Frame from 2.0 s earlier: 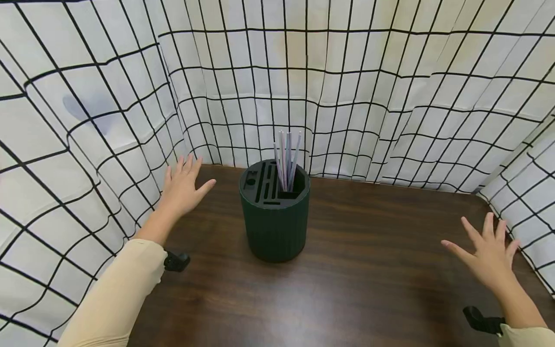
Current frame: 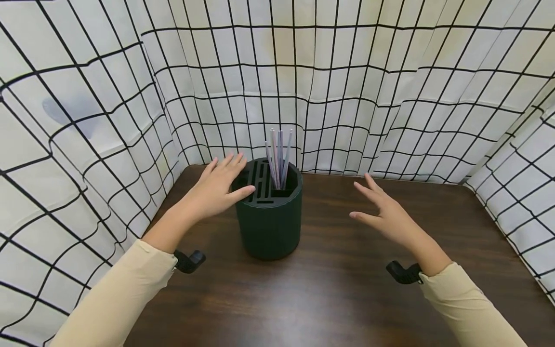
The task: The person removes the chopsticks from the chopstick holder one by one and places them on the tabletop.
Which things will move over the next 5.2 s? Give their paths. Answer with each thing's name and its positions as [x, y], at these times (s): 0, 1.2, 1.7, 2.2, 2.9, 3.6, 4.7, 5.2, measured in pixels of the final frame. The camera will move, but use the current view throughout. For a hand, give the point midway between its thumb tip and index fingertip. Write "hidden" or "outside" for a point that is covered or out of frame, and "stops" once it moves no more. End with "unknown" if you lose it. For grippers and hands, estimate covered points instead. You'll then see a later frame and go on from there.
purple chopstick: [271, 164] [271, 164] [271, 164] [267, 168] [293, 149] [346, 167] [321, 241] [318, 244]
left hand: [241, 172] [255, 183] stops
right hand: [342, 198] [279, 173] [260, 168] [257, 166] [282, 142] [341, 142] [310, 211] [308, 214]

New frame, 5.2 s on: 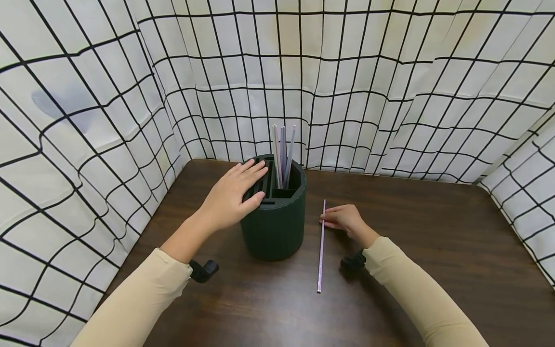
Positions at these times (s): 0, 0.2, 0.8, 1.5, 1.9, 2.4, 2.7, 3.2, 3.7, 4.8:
pink chopstick: [290, 155] [290, 155] [290, 155] [290, 155] [290, 155] [290, 155] [290, 155] [294, 157] [333, 129] [363, 194]
right hand: [312, 213] [312, 213] [318, 200] [309, 162] [295, 149] [284, 148] [281, 146] [290, 132] [337, 103] [358, 160]

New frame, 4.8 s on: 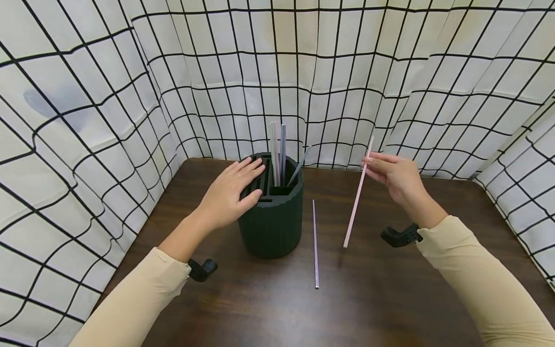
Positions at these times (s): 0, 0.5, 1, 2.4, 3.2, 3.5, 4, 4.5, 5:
pink chopstick: [359, 191] [344, 230] [339, 240] [321, 244] stops
light blue chopstick: [298, 168] [298, 168] [298, 168] [298, 168] [298, 168] [298, 168] [298, 168] [298, 166] [315, 146]
right hand: [355, 157] [335, 193] [327, 206] [327, 207] [313, 175] [306, 167] [295, 163] [287, 160] [313, 130]

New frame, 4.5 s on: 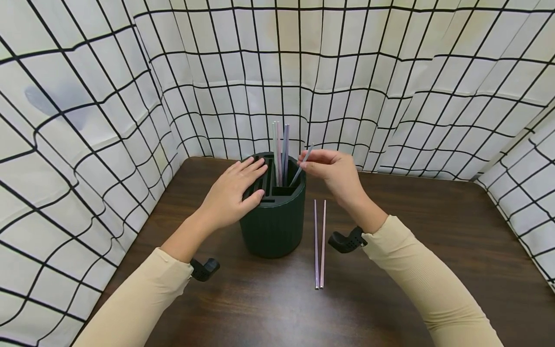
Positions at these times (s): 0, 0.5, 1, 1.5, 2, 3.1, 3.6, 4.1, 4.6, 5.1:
light blue chopstick: [301, 166] [319, 147] [378, 134] [360, 192] [340, 235] [338, 245] stops
right hand: [290, 160] [318, 130] [396, 102] [360, 161] [334, 201] [331, 209] [327, 169] [302, 149] [279, 147] [275, 147]

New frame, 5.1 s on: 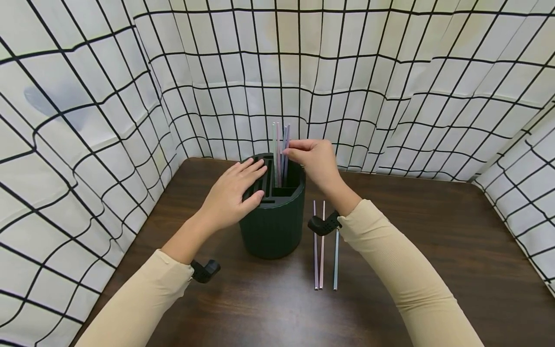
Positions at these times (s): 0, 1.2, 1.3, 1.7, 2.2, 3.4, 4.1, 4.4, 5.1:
purple chopstick: [286, 155] [406, 111] [405, 124] [377, 199] [361, 233] [357, 245] stops
right hand: [275, 148] [400, 96] [403, 106] [372, 166] [350, 201] [345, 215] [330, 196] [315, 181] [287, 167]

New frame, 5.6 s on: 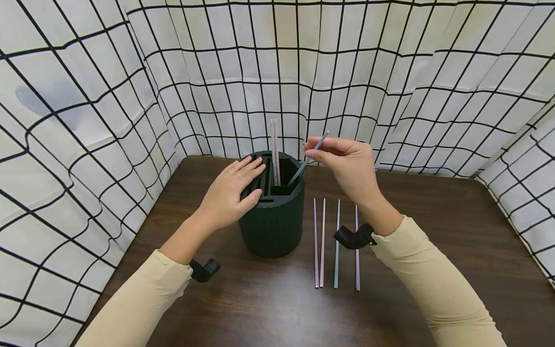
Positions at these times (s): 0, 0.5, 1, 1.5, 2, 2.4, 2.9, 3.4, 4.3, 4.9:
light blue chopstick: [309, 158] [360, 132] [388, 195] [379, 242] [376, 248] [377, 247] [376, 254] stops
right hand: [296, 148] [367, 104] [381, 161] [367, 202] [362, 211] [363, 211] [363, 213] [379, 215] [351, 177] [285, 142]

